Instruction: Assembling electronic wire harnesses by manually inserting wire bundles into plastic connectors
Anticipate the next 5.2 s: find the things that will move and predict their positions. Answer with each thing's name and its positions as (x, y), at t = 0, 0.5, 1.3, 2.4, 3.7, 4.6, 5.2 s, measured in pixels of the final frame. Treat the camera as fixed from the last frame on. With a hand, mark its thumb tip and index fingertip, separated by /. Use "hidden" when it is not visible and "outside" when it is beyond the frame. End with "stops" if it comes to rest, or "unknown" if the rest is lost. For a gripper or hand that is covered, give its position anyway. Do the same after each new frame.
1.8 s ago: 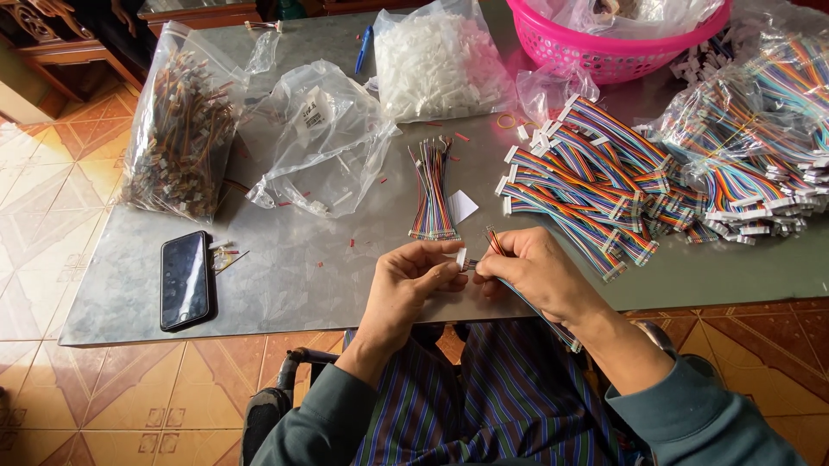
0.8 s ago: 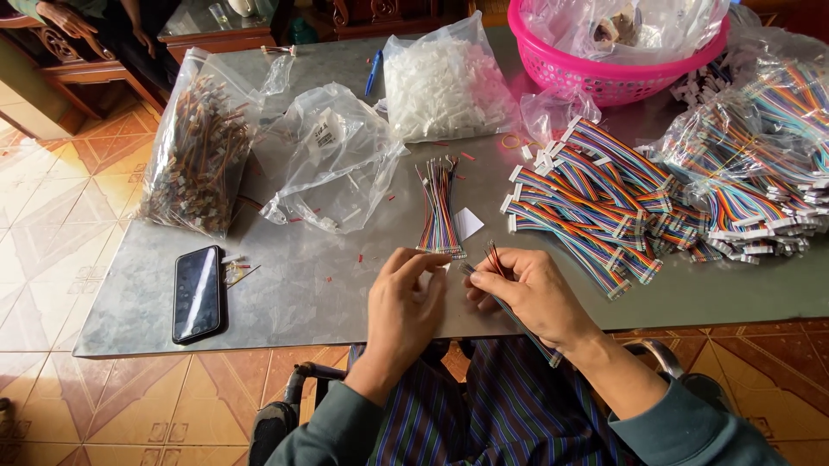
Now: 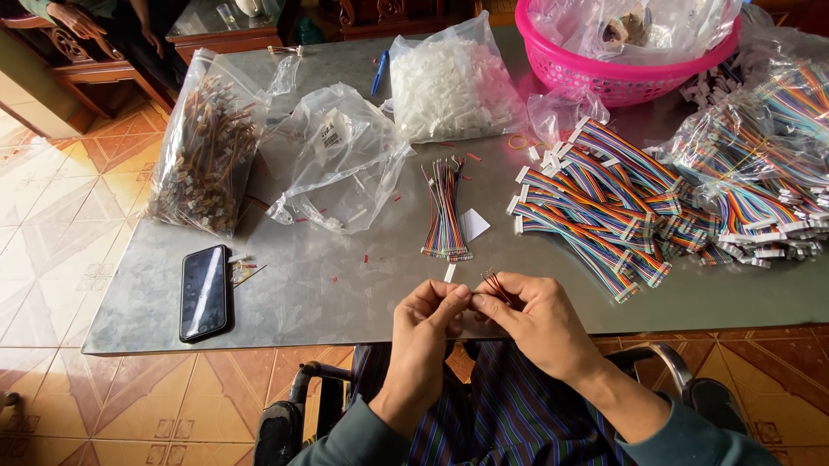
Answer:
rainbow ribbon cable: (510, 316) (527, 290) (514, 282) (514, 279) (522, 288) (522, 307) (516, 295)
white plastic connector: (449, 272) (450, 270) (460, 258) (466, 264) stops
left hand: (466, 290)/(463, 300) (466, 282)/(440, 272) (452, 259)/(456, 250) (459, 263)/(464, 252) (460, 276)/(463, 256) stops
right hand: (473, 299)/(472, 313) (486, 267)/(487, 279) (477, 268)/(478, 277) (474, 270)/(478, 281) (480, 267)/(480, 283) (471, 276)/(471, 291) (477, 268)/(473, 284)

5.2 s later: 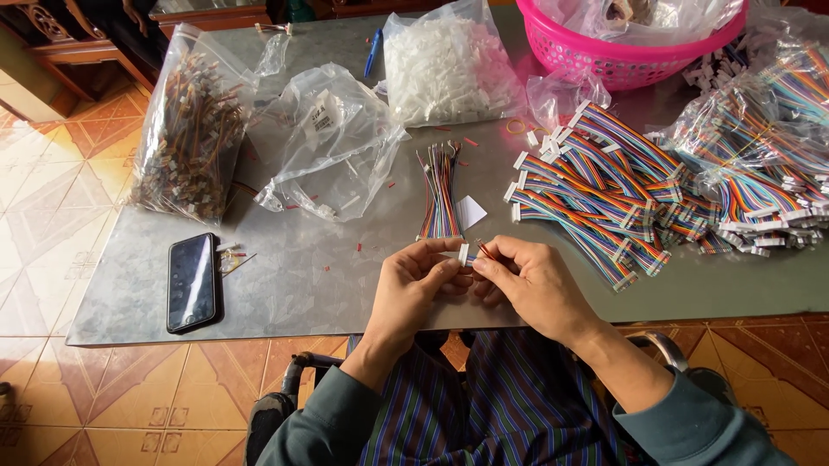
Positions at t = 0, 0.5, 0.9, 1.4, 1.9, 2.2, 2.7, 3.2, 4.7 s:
rainbow ribbon cable: (514, 286) (501, 285) (509, 305) (503, 325) (486, 292) (482, 286) (494, 294) (513, 314) (520, 317)
white plastic connector: (464, 254) (463, 252) (465, 259) (460, 234) (455, 207) (453, 201) (472, 213) (449, 267) (460, 269)
left hand: (456, 263)/(461, 247) (461, 253)/(470, 269) (460, 257)/(465, 273) (462, 258)/(461, 266) (517, 321)/(516, 329) (507, 313)/(505, 332) (520, 329)/(515, 345) (494, 295)/(472, 307) (469, 272)/(466, 266)
right hand: (475, 259)/(470, 275) (473, 264)/(466, 277) (468, 269)/(464, 286) (463, 272)/(461, 290) (487, 270)/(484, 275) (488, 301)/(487, 306) (496, 272)/(498, 279) (484, 264)/(487, 277) (481, 260)/(481, 266)

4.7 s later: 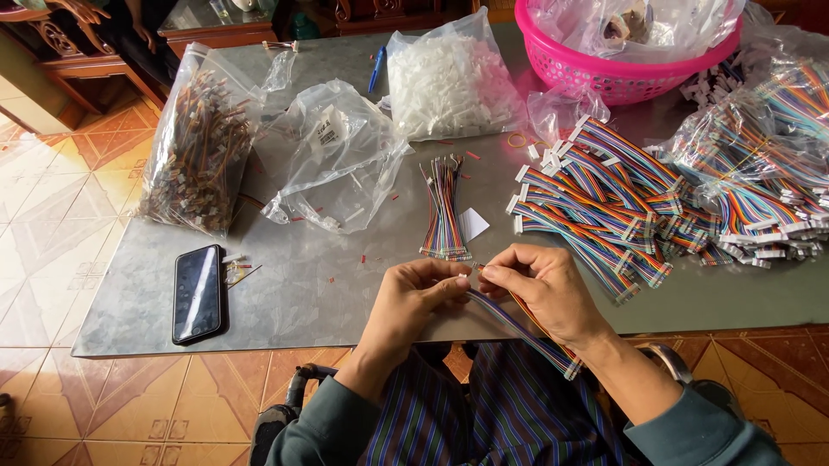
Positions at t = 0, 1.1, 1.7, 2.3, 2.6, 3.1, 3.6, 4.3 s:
right hand: (483, 270)/(483, 276) (482, 270)/(482, 277) (491, 274)/(493, 287) (492, 271)/(484, 286) (488, 272)/(483, 287) (479, 278)/(478, 288) (474, 285)/(475, 294) (478, 292)/(479, 299)

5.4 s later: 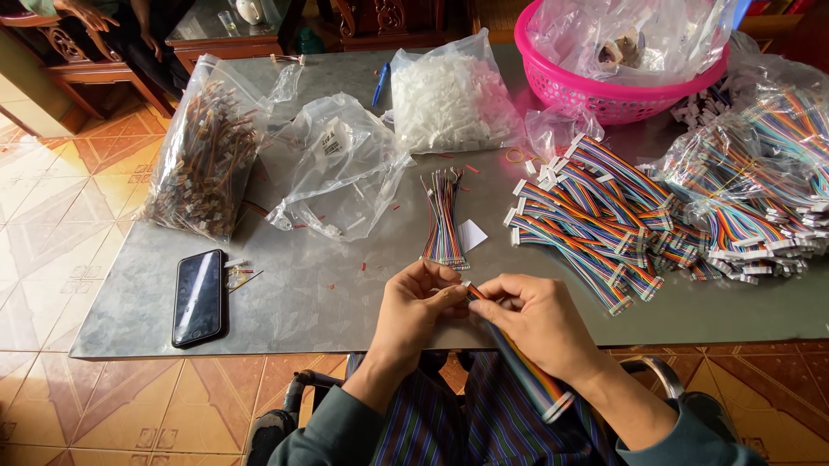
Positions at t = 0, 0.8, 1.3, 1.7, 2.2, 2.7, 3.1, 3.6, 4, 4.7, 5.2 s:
rainbow ribbon cable: (519, 353) (541, 346) (538, 342) (603, 232) (598, 222) stops
white plastic connector: (465, 286) (498, 278) (496, 272) (555, 183) stops
rainbow ribbon cable: hidden (441, 216) (449, 209) (465, 259) (467, 273) (471, 278) (483, 285) (495, 299) (492, 343) (505, 366) (508, 353)
left hand: (468, 290)/(458, 282) (469, 250)/(430, 244) (444, 214)/(436, 216) (468, 301)/(456, 267) (473, 320)/(458, 282) (473, 320)/(457, 277) (479, 323)/(462, 273) (486, 359)/(475, 293) (487, 400)/(475, 334) (484, 306)/(475, 310) (478, 301)/(471, 307)
right hand: (473, 303)/(471, 302) (515, 301)/(537, 321) (514, 296)/(522, 309) (572, 190)/(574, 199) (470, 310)/(470, 315) (470, 314)/(472, 320) (471, 316)/(467, 308) (472, 316)/(471, 315) (483, 301)/(484, 304) (473, 324)/(459, 321) (474, 316)/(495, 331)

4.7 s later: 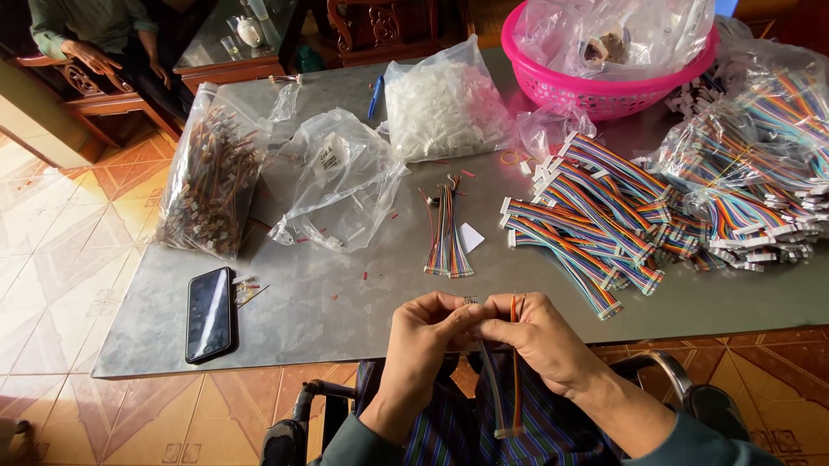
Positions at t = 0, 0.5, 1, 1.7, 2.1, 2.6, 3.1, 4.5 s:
rainbow ribbon cable: (501, 368) (505, 354) (509, 334) (518, 327) (522, 319) (522, 310) (511, 306) (513, 311)
white plastic connector: hidden hidden hidden hidden (433, 291) (447, 281) (453, 283) (459, 284)
left hand: (478, 308)/(469, 313) (473, 304)/(466, 311) (465, 286)/(461, 289) (374, 211)/(378, 215) (447, 299)/(441, 287) (446, 284)/(452, 280) (446, 282)/(454, 275) (459, 285)/(461, 295)
right hand: (468, 327)/(455, 325) (470, 319)/(491, 333) (472, 301)/(470, 304) (473, 299)/(474, 310) (478, 286)/(480, 291) (475, 291)/(478, 297) (469, 297)/(472, 306) (468, 296)/(474, 312)

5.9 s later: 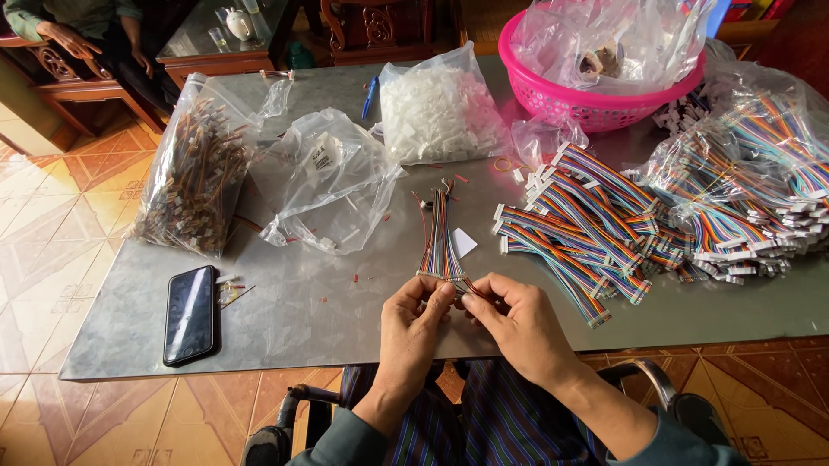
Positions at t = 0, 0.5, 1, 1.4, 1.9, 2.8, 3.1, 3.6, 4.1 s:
rainbow ribbon cable: (506, 315) (510, 300) (500, 298) (499, 298) (500, 299) (501, 299) (503, 298) (506, 303) (509, 309)
left hand: (450, 285)/(453, 298) (440, 284)/(450, 276) stops

